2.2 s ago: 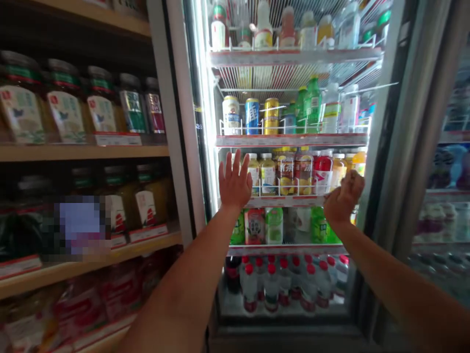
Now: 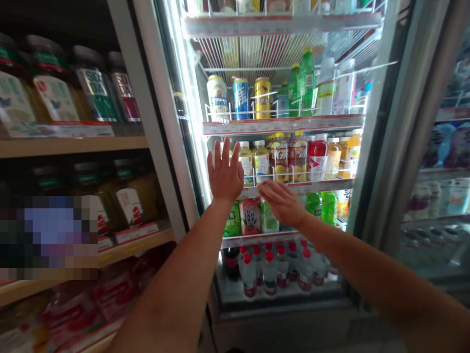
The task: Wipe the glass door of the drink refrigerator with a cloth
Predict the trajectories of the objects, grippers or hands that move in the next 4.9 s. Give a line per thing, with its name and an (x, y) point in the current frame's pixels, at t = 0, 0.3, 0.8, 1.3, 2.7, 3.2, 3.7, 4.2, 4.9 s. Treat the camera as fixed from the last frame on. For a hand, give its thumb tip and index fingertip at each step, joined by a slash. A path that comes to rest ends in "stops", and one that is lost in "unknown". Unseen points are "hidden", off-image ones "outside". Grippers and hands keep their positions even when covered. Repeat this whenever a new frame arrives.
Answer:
beige and brown patterned cloth: (267, 188) (264, 162) (278, 153) (291, 149) (278, 190) (330, 177) hidden hidden (305, 184)
left hand: (239, 164)/(238, 145) (237, 165)/(236, 146) (237, 166)/(237, 148) (239, 175)/(238, 156) (242, 191)/(240, 172) stops
right hand: (272, 199)/(258, 190) (265, 182)/(253, 168) (274, 174)/(264, 158) (289, 161)/(283, 141) (284, 204)/(271, 195) (321, 197)/(319, 180) unknown

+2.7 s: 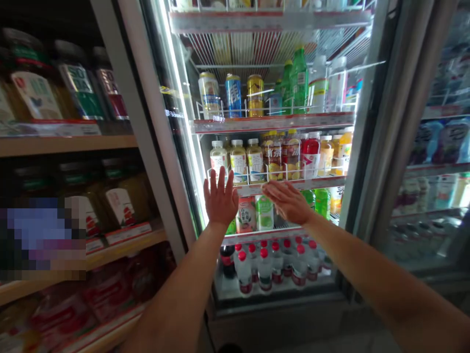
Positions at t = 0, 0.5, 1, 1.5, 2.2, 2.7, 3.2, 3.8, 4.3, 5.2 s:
beige and brown patterned cloth: (270, 188) (321, 175) hidden hidden (297, 182) (260, 178) (251, 194) (247, 226) (265, 206) (258, 186)
left hand: (235, 190)/(232, 171) (236, 190)/(233, 171) (237, 189)/(233, 170) (237, 190)/(233, 171) (235, 189)/(233, 172) (234, 190)/(232, 172) (244, 199)/(253, 189) (249, 231)/(241, 213) (270, 214)/(269, 197) (260, 197)/(266, 181)
right hand: (277, 202)/(263, 193) (313, 195)/(310, 178) unknown

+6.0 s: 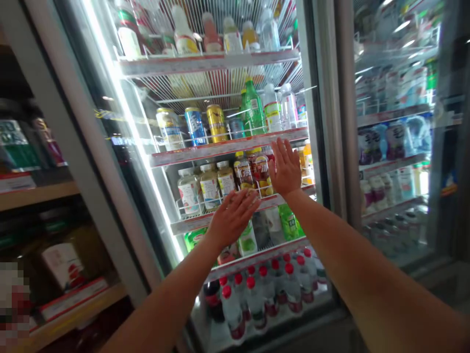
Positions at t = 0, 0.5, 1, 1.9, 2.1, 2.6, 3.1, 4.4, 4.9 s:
beige and brown patterned cloth: (248, 198) (227, 185) (222, 170) (210, 163) (179, 139) (238, 147) (164, 115) (163, 126) (216, 163)
left hand: (244, 208)/(257, 193) (227, 202)/(239, 186) (228, 185)/(227, 165) (207, 185)/(219, 173) (188, 155)/(192, 136) (235, 159)/(244, 145) (186, 125)/(162, 99) (175, 140)/(171, 115) (212, 175)/(221, 158)

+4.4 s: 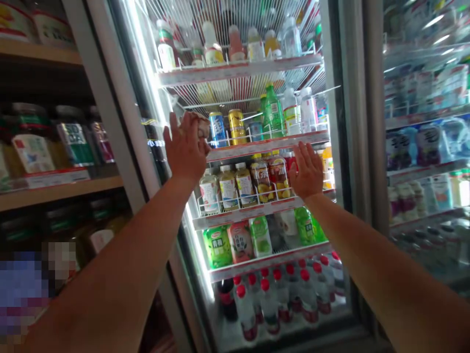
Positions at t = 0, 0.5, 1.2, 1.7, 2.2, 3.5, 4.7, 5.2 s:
beige and brown patterned cloth: (195, 128) (240, 163) (232, 140) (242, 149) (230, 160) (216, 153) (207, 157) (247, 160)
left hand: (204, 141)/(202, 118) (235, 174)/(244, 158) (240, 156)/(237, 136) (243, 169)/(251, 150) (233, 180)/(240, 161) (224, 171)/(223, 149) (218, 173)/(216, 152) (248, 177)/(256, 161)

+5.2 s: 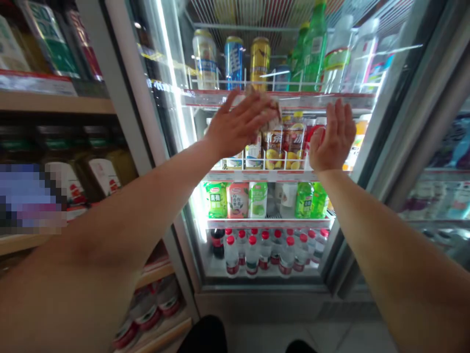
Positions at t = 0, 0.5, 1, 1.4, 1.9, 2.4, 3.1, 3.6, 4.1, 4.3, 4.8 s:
beige and brown patterned cloth: (263, 110) (276, 135) (239, 136) (246, 113) (225, 108) (206, 112) (283, 125) (303, 124) (302, 113) (292, 106) (283, 129)
left hand: (259, 132)/(273, 114) (264, 151)/(284, 142) (239, 153)/(251, 135) (249, 140)/(262, 119) (225, 129)/(237, 114) (212, 135)/(218, 112) (267, 139)/(292, 127) (291, 140)/(309, 128) (289, 132)/(303, 110) (290, 127)/(294, 100) (234, 137)/(237, 107)
right hand: (319, 131)/(327, 106) (319, 131)/(326, 105) (319, 132)/(328, 106) (318, 132)/(326, 105) (318, 132)/(327, 106) (319, 132)/(326, 106) (319, 132)/(326, 106) (318, 130)/(325, 104) (303, 135)/(310, 105) (283, 140)/(280, 115) (281, 144)/(278, 125)

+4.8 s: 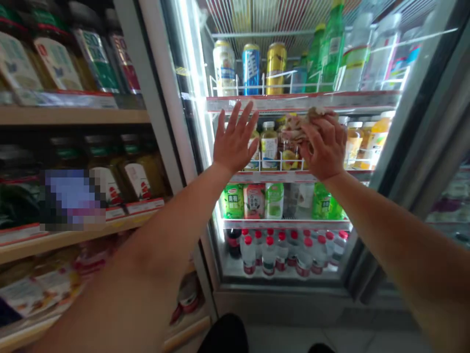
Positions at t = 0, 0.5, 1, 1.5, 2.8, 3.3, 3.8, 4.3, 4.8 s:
beige and brown patterned cloth: (305, 129) (305, 132) (304, 94) (305, 92) (282, 123) (290, 121) (287, 128) (297, 122) (312, 114)
left hand: (257, 139)/(261, 110) (255, 112)/(257, 73) (257, 115)/(258, 72) (257, 110)/(258, 78) (255, 111)/(258, 78) (260, 119)/(260, 77) (257, 113)/(258, 78) (260, 118)/(259, 77) (262, 123)/(260, 77)
right hand: (302, 144)/(299, 126) (300, 149)/(297, 127) (297, 121)/(294, 102) (297, 112)/(294, 89) (282, 138)/(277, 117) (290, 136)/(285, 116) (289, 143)/(283, 123) (296, 140)/(294, 117) (304, 135)/(307, 110)

